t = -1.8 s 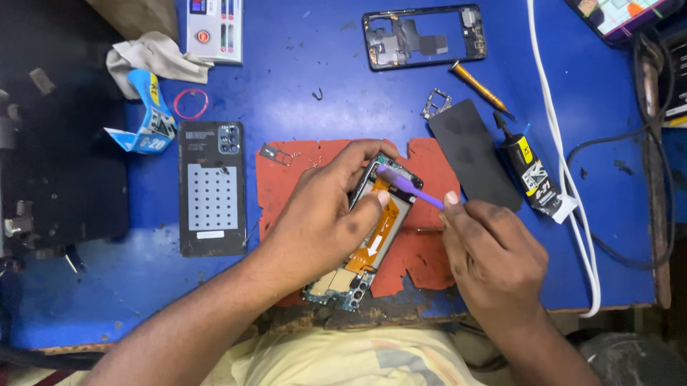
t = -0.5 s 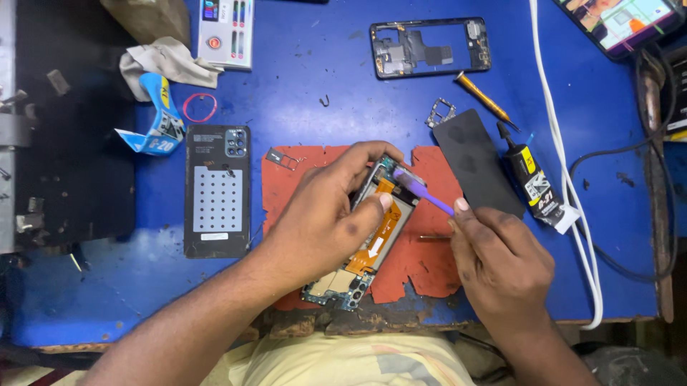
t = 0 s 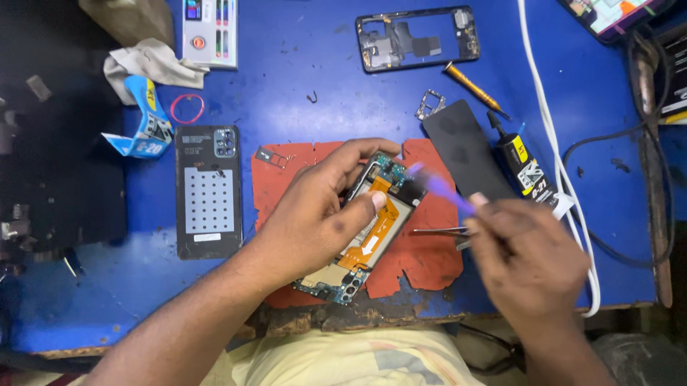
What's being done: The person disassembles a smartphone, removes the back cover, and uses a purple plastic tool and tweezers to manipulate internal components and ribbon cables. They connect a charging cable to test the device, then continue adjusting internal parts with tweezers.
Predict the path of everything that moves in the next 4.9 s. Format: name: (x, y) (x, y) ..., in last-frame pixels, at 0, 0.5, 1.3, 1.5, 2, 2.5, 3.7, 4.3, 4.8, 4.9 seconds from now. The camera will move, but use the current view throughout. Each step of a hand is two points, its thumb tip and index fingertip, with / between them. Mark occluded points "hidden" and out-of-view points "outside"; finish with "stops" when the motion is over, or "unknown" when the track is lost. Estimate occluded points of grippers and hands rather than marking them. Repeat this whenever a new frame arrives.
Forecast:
opened smartphone with orange ribbon cable: (360, 227) (367, 235) (334, 268) (334, 267) (334, 267) (335, 268) (333, 271) (330, 268) (335, 260) (337, 251)
purple toothbrush: (462, 204) (482, 166) (436, 216) (426, 222) (431, 216) (434, 217) (433, 216) (417, 238) (471, 184) (467, 182)
left hand: (374, 200)/(397, 155) (381, 211)/(402, 175) (362, 254)/(372, 225) (362, 252)/(371, 221) (361, 258)/(375, 221) (357, 258)/(374, 224) (351, 263)/(378, 226) (354, 262)/(375, 224) (353, 247)/(376, 219) (362, 232)/(378, 202)
right hand: (470, 219)/(482, 210) (486, 192)/(492, 184) (461, 213)/(450, 212) (450, 216)/(444, 213) (448, 209)/(448, 215) (449, 217)/(448, 217) (444, 213)/(445, 219) (440, 228)/(440, 231) (494, 186)/(490, 184) (488, 190)/(480, 180)

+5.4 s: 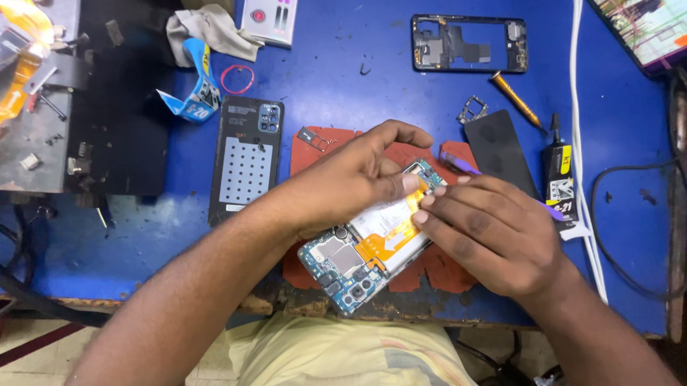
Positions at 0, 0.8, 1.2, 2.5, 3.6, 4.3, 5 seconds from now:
opened smartphone with orange ribbon cable: (376, 236) (411, 159) (422, 173) stops
left hand: (423, 181)/(435, 145) (428, 190)/(448, 121) (428, 210)/(434, 201) (420, 210)/(437, 176) (416, 199)/(461, 121) (414, 203)/(464, 125) (409, 203)/(462, 127)
right hand: (436, 226)/(427, 207) (427, 197)/(437, 185) (420, 197)/(430, 183) (435, 187)/(439, 181) (440, 189)/(450, 173) stops

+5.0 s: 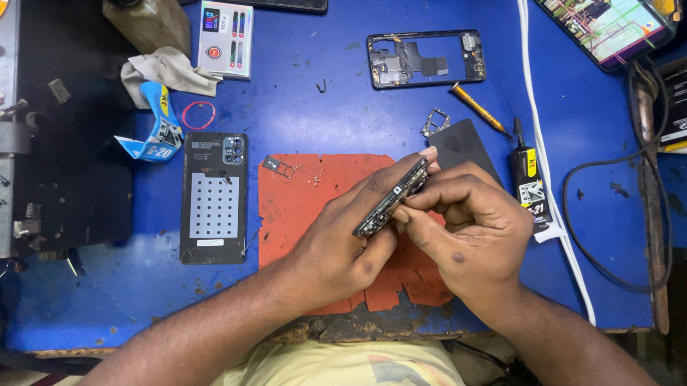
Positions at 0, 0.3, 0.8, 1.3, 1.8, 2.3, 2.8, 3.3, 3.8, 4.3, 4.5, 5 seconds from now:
opened smartphone with orange ribbon cable: (393, 197) (393, 196) (390, 196) (391, 196) (383, 196) (365, 201) (371, 204) (380, 215) (381, 218) (378, 214) (375, 212) (366, 204)
left hand: (381, 226)/(420, 151) (382, 225)/(421, 151) (378, 225)/(416, 150) (379, 226)/(419, 154) (380, 230)/(404, 167) (360, 218)/(398, 173) (360, 225)/(399, 166) (386, 232)/(401, 191) (387, 232)/(398, 202) (384, 225)/(395, 193) (383, 223)/(396, 188) (364, 190)/(394, 158)
right hand: (406, 211)/(414, 198) (403, 210)/(413, 198) (404, 208)/(411, 195) (402, 211)/(412, 199) (407, 227)/(424, 214) (401, 279)/(409, 273) (398, 274)/(418, 250) (404, 214)/(396, 201) (396, 216)/(383, 198) (393, 219)/(378, 197) (396, 212)/(381, 191) (451, 192)/(446, 172)

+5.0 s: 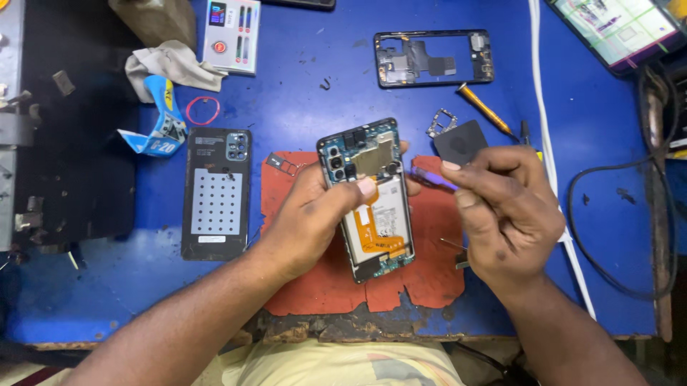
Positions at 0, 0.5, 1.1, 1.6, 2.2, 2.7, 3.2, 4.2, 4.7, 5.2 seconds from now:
opened smartphone with orange ribbon cable: (370, 199) (361, 189) (354, 184) (356, 185) (358, 188) (359, 174) (350, 172) (342, 165) (341, 159) (339, 153)
black charging cable: (611, 283) (611, 283) (611, 283) (594, 269) (587, 273) (624, 304) (631, 306) (639, 304) (641, 307) (664, 342)
left hand: (369, 186)/(400, 154) (355, 174)/(388, 138) (345, 164)/(376, 143) (349, 167)/(377, 139) (350, 168)/(380, 150) (347, 183)/(379, 121) (332, 149)/(367, 123) (323, 151)/(355, 115) (320, 151)/(352, 102) (317, 132)/(337, 91)
right hand: (457, 189)/(453, 169) (436, 188)/(429, 170) (641, 105)/(640, 86) (636, 94)/(658, 80) (658, 95)/(662, 94) (588, 217)/(606, 199) (421, 260)/(428, 243) (398, 248)/(413, 236) (404, 252)/(425, 223) (396, 212)/(391, 176)

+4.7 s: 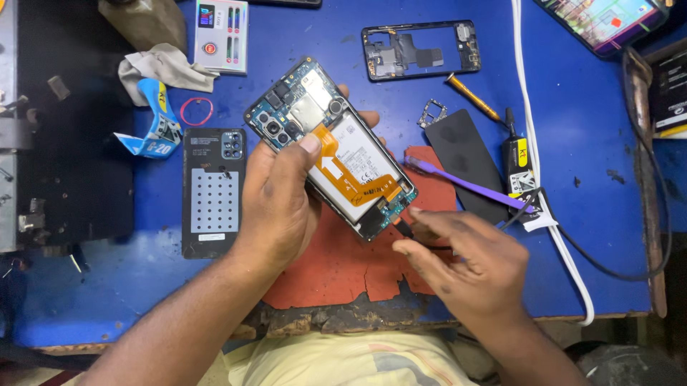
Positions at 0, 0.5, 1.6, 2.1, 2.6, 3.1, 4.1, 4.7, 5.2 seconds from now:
opened smartphone with orange ribbon cable: (333, 151) (330, 145) (359, 128) (387, 163) (404, 189) (396, 177) (382, 149) (376, 145) (377, 146)
black charging cable: (633, 278) (646, 292) (629, 284) (643, 287) (653, 292) (634, 281) (636, 276) (639, 276) (645, 277)
left hand: (312, 143)/(341, 95) (308, 125)/(326, 86) (341, 137)/(335, 95) (361, 163)/(353, 146) (371, 190)/(363, 169) (354, 190)/(353, 163) (353, 157)/(343, 139) (352, 153)/(343, 139) (353, 150)/(342, 141)
right hand: (401, 242)/(419, 212) (389, 201)/(380, 163) (398, 190)/(397, 159) (444, 169)/(439, 152) (469, 163)/(467, 151) (449, 171)/(447, 150) (426, 179)/(437, 143) (426, 182)/(432, 143) (427, 180)/(436, 138)

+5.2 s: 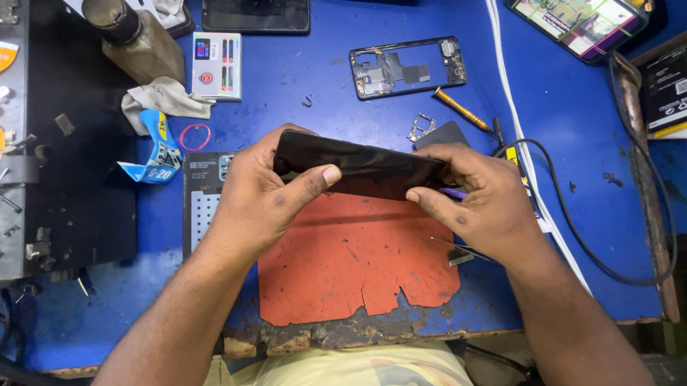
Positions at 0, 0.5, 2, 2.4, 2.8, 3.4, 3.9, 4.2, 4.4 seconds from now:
opened smartphone with orange ribbon cable: (361, 166) (363, 167) (364, 168) (365, 168) (364, 163) (327, 186) (305, 174) stops
black charging cable: (627, 282) (628, 280) (619, 280) (619, 280) (621, 281) (618, 280) (615, 278) stops
left hand: (337, 171)/(327, 163) (338, 174)/(330, 162) (334, 180)/(340, 159) (336, 180)/(341, 163) (336, 173)/(335, 154) (374, 215)/(349, 132) (346, 206)/(342, 127) (349, 209)/(345, 130) (350, 209)/(347, 131)
right hand: (412, 196)/(417, 157) (409, 197)/(415, 163) (412, 195)/(420, 166) (409, 196)/(418, 165) (414, 198)/(418, 170) (400, 207)/(395, 186) (407, 202)/(418, 178) (406, 203)/(420, 182) (403, 206)/(419, 185)

